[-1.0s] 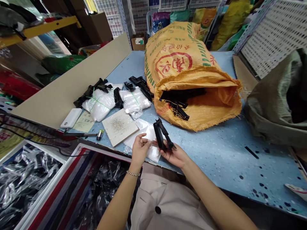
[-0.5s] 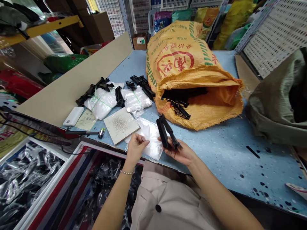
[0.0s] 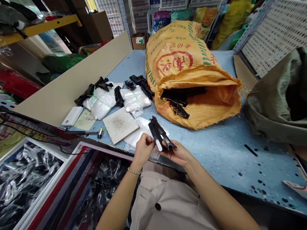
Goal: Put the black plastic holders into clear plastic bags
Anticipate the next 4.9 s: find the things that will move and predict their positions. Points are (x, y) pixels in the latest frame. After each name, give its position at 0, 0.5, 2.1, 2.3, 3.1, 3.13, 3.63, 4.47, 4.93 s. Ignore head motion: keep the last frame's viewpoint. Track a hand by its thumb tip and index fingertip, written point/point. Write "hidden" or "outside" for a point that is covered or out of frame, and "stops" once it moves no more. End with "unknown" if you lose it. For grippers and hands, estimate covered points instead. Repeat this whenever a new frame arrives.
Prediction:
black plastic holder: hidden hidden (187, 106) (215, 119) (186, 140) (187, 141) (196, 153) (213, 154) (213, 154)
black plastic holder: hidden hidden hidden hidden hidden hidden hidden (202, 123) (201, 142)
right hand: (164, 142)/(165, 143) (162, 143)/(161, 144) (190, 113)/(190, 115) (207, 127)/(206, 123) (196, 152)/(196, 158) (196, 153)/(196, 160) (184, 104)/(186, 100) (189, 146)/(189, 148) (190, 95)/(191, 93)

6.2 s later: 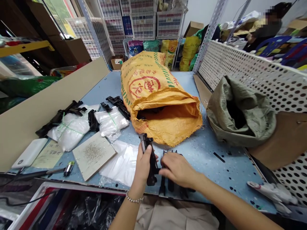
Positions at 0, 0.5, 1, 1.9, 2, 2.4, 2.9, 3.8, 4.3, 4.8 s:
black plastic holder: (184, 173) (184, 173) (184, 173) (184, 173) (184, 173) (184, 173) (187, 172) (191, 169) (204, 163) (204, 163)
black plastic holder: (150, 158) (162, 172) (176, 173) stops
black plastic holder: hidden hidden (150, 139) (163, 172) stops
black plastic holder: hidden hidden hidden (143, 161) (149, 168) (155, 169) (157, 154) (152, 171) (165, 168) (154, 160)
left hand: (152, 146)/(151, 143) (155, 159)/(151, 150) (152, 143)/(144, 135) (145, 152)/(143, 146) (148, 158)/(148, 153) (155, 163)/(152, 152) (161, 151)/(155, 140) (151, 160)/(148, 151) (151, 168)/(150, 159) (133, 168)/(131, 172)
right hand: (160, 167)/(163, 168) (154, 114)/(154, 112) (164, 151)/(164, 150) (155, 143)/(157, 146) (156, 122)/(156, 122) (167, 117)/(166, 114) (174, 159)/(170, 157) (187, 169)/(185, 163) (169, 189)/(165, 175) (157, 174)/(151, 170)

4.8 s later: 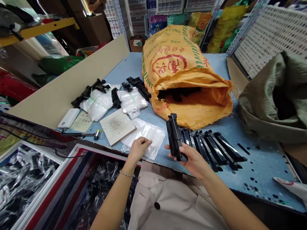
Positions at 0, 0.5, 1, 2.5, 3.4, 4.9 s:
black plastic holder: (175, 137) (160, 134) (161, 136) (165, 149) (168, 156) hidden
clear plastic bag: (150, 139) (146, 138) (148, 139) (148, 139) (149, 138) (107, 196)
left hand: (152, 142)/(149, 146) (150, 143)/(150, 145) (138, 141)/(145, 140) (138, 143)/(143, 131) (137, 149)/(143, 134) (112, 210)/(114, 212)
right hand: (178, 149)/(171, 145) (164, 140)/(158, 141) (163, 142)/(159, 143) (171, 154)/(163, 159) (178, 157)/(165, 166) (188, 147)/(189, 143)

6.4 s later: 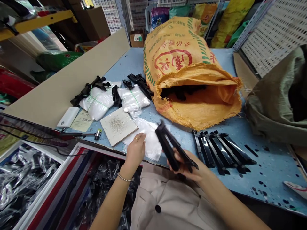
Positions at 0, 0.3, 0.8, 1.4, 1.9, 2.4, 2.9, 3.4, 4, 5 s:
black plastic holder: (222, 151) (222, 151) (222, 151) (222, 151) (222, 151) (222, 151) (222, 151) (222, 151) (217, 151) (190, 145)
black plastic holder: (205, 149) (205, 149) (205, 150) (192, 149) (185, 138) (177, 134) (178, 157) (176, 155) (111, 166) hidden
black plastic holder: (174, 147) (165, 149) (115, 168) hidden hidden hidden hidden hidden hidden hidden
clear plastic bag: (152, 139) (159, 141) (113, 165) hidden hidden hidden hidden hidden hidden hidden
clear plastic bag: hidden hidden hidden (155, 138) (154, 138) (154, 139) (156, 139) (161, 137) (109, 161) hidden
left hand: (141, 144)/(146, 136) (153, 159)/(162, 141) (119, 190)/(124, 189) (157, 146)/(155, 143) (161, 137)/(160, 140) (150, 140)/(148, 142) (157, 150)/(161, 133) (156, 160)/(158, 142) (119, 187)/(123, 188) (156, 142)/(154, 146)
right hand: (172, 155)/(169, 156) (164, 155)/(163, 156) (205, 152)/(204, 146) (200, 156)/(197, 146) (185, 146)/(180, 146) (177, 141)/(176, 142) (183, 164)/(179, 162) (178, 160)/(171, 160) (218, 154)/(215, 147) (190, 153)/(185, 146)

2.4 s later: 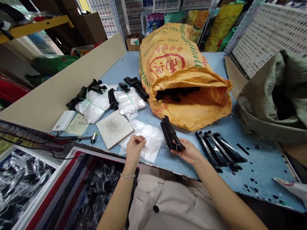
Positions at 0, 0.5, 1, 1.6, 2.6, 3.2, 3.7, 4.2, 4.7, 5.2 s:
black plastic holder: (213, 151) (213, 151) (213, 151) (210, 150) (183, 145) (155, 136) (165, 136) (159, 135) (160, 156) (144, 147)
black plastic holder: (171, 134) (172, 157) (170, 155) (107, 168) hidden hidden hidden hidden hidden hidden
clear plastic bag: (150, 141) (152, 140) (156, 138) (106, 164) hidden hidden hidden hidden hidden hidden
clear plastic bag: hidden hidden hidden hidden (150, 139) (147, 143) (148, 141) (146, 141) (150, 141) (144, 143)
left hand: (146, 142)/(145, 143) (153, 151)/(156, 134) (152, 161)/(153, 143) (115, 190)/(119, 191) (152, 143)/(150, 147) (147, 139)/(147, 140) (148, 143)/(145, 136) (141, 144)/(140, 141) (141, 145)/(145, 133) (152, 169)/(157, 156)
right hand: (172, 142)/(171, 142) (178, 164)/(174, 162) (172, 160)/(166, 160) (212, 153)/(209, 146) (184, 153)/(181, 147) (158, 145)/(156, 143) (168, 144)/(165, 142) (161, 143)/(162, 144) (167, 160)/(165, 160) (156, 157)/(153, 151)

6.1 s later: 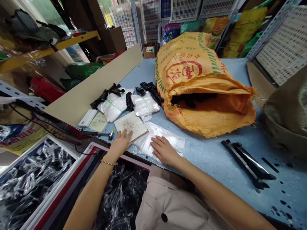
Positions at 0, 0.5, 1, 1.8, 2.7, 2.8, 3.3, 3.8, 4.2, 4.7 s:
black plastic holder: (249, 163) (249, 163) (249, 163) (173, 140) (172, 136) (174, 136) (181, 136) (178, 155) (164, 145) hidden
clear plastic bag: hidden hidden hidden (161, 145) (159, 143) (159, 143) (161, 142) (170, 145) (168, 140) hidden
left hand: (131, 141)/(132, 132) (128, 143)/(133, 132) (169, 150)/(166, 146) (163, 146)/(160, 144) (157, 145)/(154, 145) (154, 145)/(155, 145) (154, 148)/(160, 143) (169, 163)/(175, 151) (173, 169)/(178, 153) (124, 205)/(125, 204)
right hand: (154, 151)/(149, 144) (148, 149)/(145, 142) (224, 157)/(219, 150) (172, 146)/(169, 147) (172, 143)/(172, 144) (174, 141)/(172, 142) (183, 145)/(180, 145) (183, 163)/(181, 155) (174, 156)/(176, 151) (159, 169)/(160, 172)

